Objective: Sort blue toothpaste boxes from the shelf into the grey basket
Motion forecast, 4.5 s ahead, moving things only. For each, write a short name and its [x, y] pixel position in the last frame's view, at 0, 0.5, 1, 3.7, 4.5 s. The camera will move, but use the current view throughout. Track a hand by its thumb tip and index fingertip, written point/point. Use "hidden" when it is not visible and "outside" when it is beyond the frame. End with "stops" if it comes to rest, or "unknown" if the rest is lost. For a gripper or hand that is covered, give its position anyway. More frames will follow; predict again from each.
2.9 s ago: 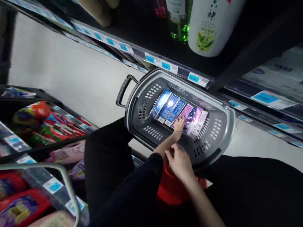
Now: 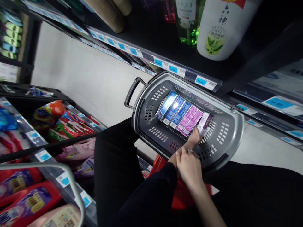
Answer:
right hand: [180, 152]/[182, 152] [180, 151]/[180, 148] [173, 155]/[173, 149] unknown

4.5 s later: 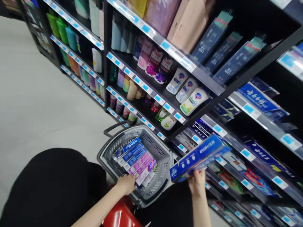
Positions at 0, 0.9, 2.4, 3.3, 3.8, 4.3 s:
blue toothpaste box: [199, 158] [163, 165] [160, 163] [159, 164] stops
left hand: [134, 186]/[136, 177] [134, 191]/[133, 183] [146, 184]/[147, 169] [147, 184]/[148, 168] [147, 184]/[149, 169] [149, 172]/[152, 174]
right hand: [194, 168]/[192, 164] [162, 165]/[162, 165] [158, 166]/[153, 162] [157, 166]/[152, 162] [158, 166]/[153, 164] [164, 165]/[158, 164]

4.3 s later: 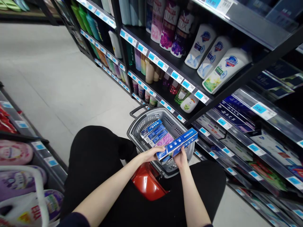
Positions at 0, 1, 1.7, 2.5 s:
blue toothpaste box: [178, 145] [165, 148] [156, 132] hidden
left hand: [167, 149]/[170, 151] [163, 147]/[162, 146] [157, 144]/[156, 140] [159, 148]/[158, 142]
right hand: [182, 144]/[176, 142] [166, 148]/[166, 149] [155, 134]/[157, 135] unknown

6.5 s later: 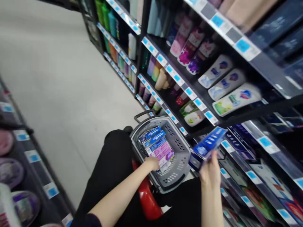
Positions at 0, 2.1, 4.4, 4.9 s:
blue toothpaste box: [207, 148] [149, 131] hidden [156, 149]
blue toothpaste box: hidden hidden outside [250, 149]
blue toothpaste box: hidden hidden outside [246, 153]
left hand: [159, 168]/[158, 163] [167, 175]/[167, 160] unknown
right hand: [212, 150]/[205, 146] [144, 142]/[149, 131] outside unknown

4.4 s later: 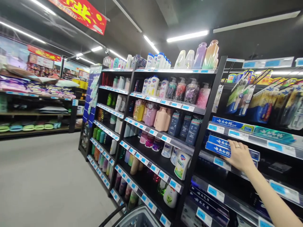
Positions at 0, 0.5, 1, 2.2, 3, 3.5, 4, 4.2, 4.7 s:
blue toothpaste box: [232, 147] [193, 210] outside outside outside outside outside outside outside
blue toothpaste box: [228, 154] [196, 216] outside hidden outside outside outside outside outside

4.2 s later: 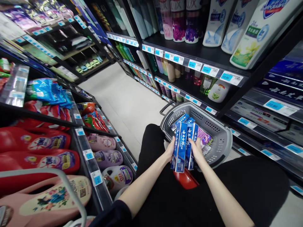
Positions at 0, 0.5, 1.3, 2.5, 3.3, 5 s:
blue toothpaste box: [180, 147] [180, 147] [180, 147] hidden [183, 119] hidden
blue toothpaste box: [191, 146] [189, 148] [189, 148] [201, 138] [195, 138] hidden
left hand: [175, 136]/[183, 140] [173, 136]/[179, 136] [182, 140]/[188, 144] unknown
right hand: [190, 140]/[193, 138] [187, 140]/[187, 134] [185, 143]/[188, 136] [203, 134]/[202, 134] [198, 133]/[198, 135] [195, 130]/[194, 132]

